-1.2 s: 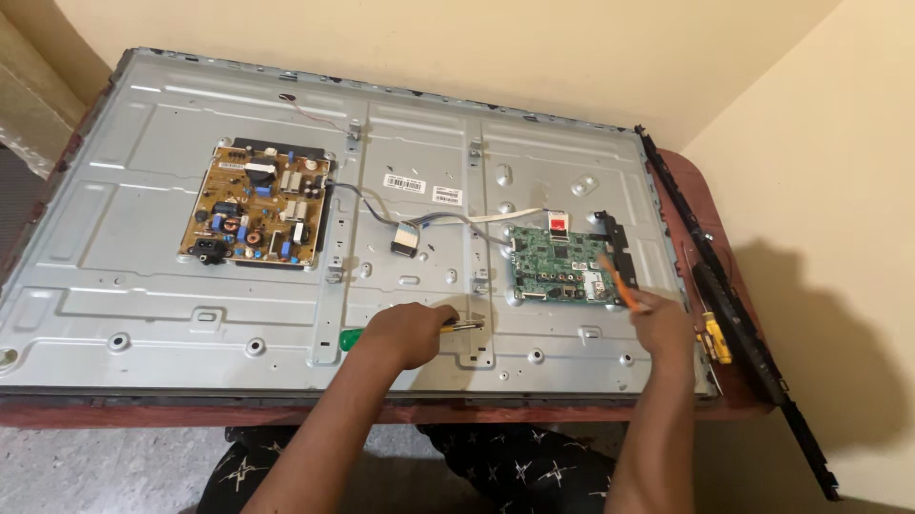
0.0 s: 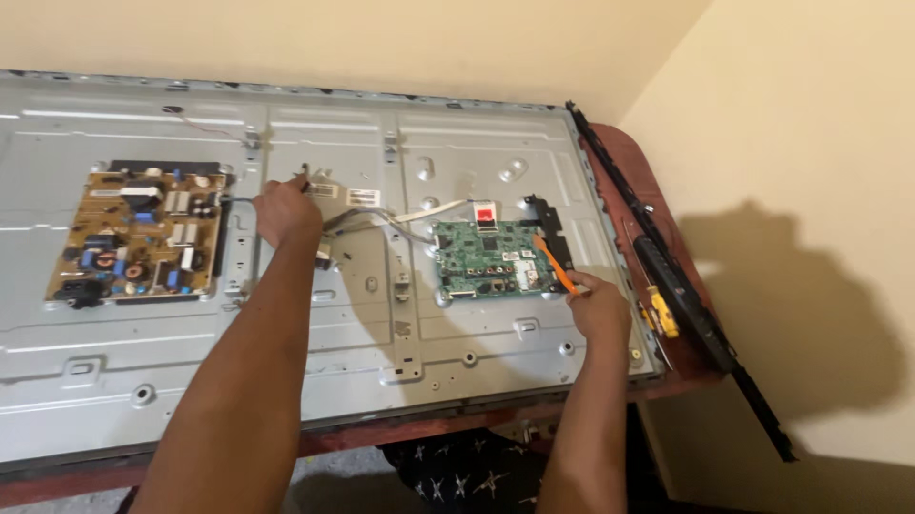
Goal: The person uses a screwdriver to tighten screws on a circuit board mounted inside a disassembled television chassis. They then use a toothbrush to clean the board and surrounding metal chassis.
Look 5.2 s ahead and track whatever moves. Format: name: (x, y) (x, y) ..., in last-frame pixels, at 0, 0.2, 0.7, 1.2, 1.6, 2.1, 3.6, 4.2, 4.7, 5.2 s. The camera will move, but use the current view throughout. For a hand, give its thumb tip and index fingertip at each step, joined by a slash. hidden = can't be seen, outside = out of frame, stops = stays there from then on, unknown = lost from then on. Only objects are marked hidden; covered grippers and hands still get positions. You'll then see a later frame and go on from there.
orange toothbrush: (556, 267) (557, 266) (553, 277) (502, 266) (491, 288) (506, 291) (530, 297) (532, 289) (558, 296) (567, 317)
bunch of green, yellow and red screwdrivers: (299, 197) (299, 199) (299, 221) stops
left hand: (297, 202)/(302, 178) (301, 209)/(302, 187) (355, 339)/(351, 316) (377, 372)/(392, 335) (359, 385)/(371, 326) (358, 374)/(368, 322) (362, 362)/(367, 319) stops
right hand: (567, 297)/(571, 275) (574, 296)/(574, 274) (575, 309)/(564, 279) (535, 299)/(510, 271) (535, 311)/(507, 288) (553, 308)/(525, 291) (562, 316)/(544, 296) (578, 309)/(558, 288) (594, 326)/(578, 302) (578, 336)/(563, 302)

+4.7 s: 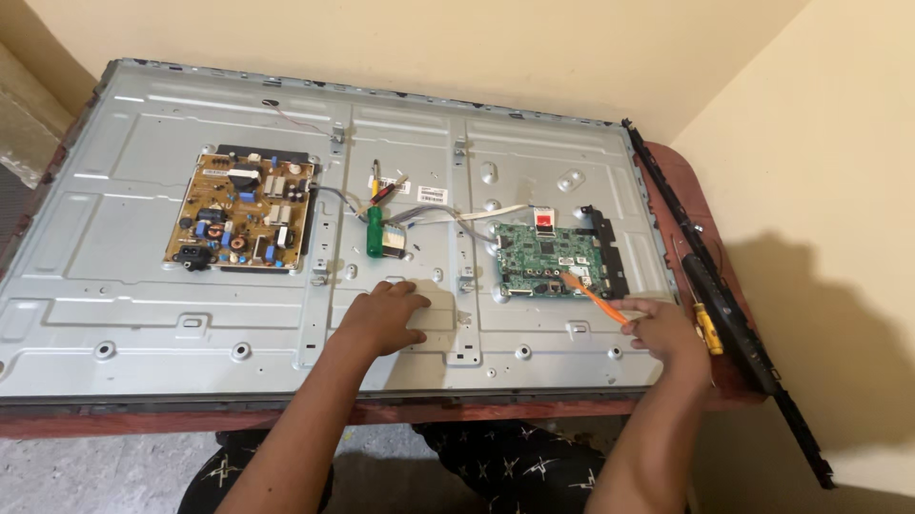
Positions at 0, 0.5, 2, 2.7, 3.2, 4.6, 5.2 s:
orange toothbrush: (599, 303) (607, 323) (610, 291) (603, 278) (531, 274) (740, 310) (723, 322)
right hand: (632, 333)/(618, 310) (617, 341)/(604, 308) (645, 329)/(623, 296) (623, 317)/(617, 287) (565, 294)/(550, 273) (718, 330)/(748, 327) (745, 340)/(753, 333)

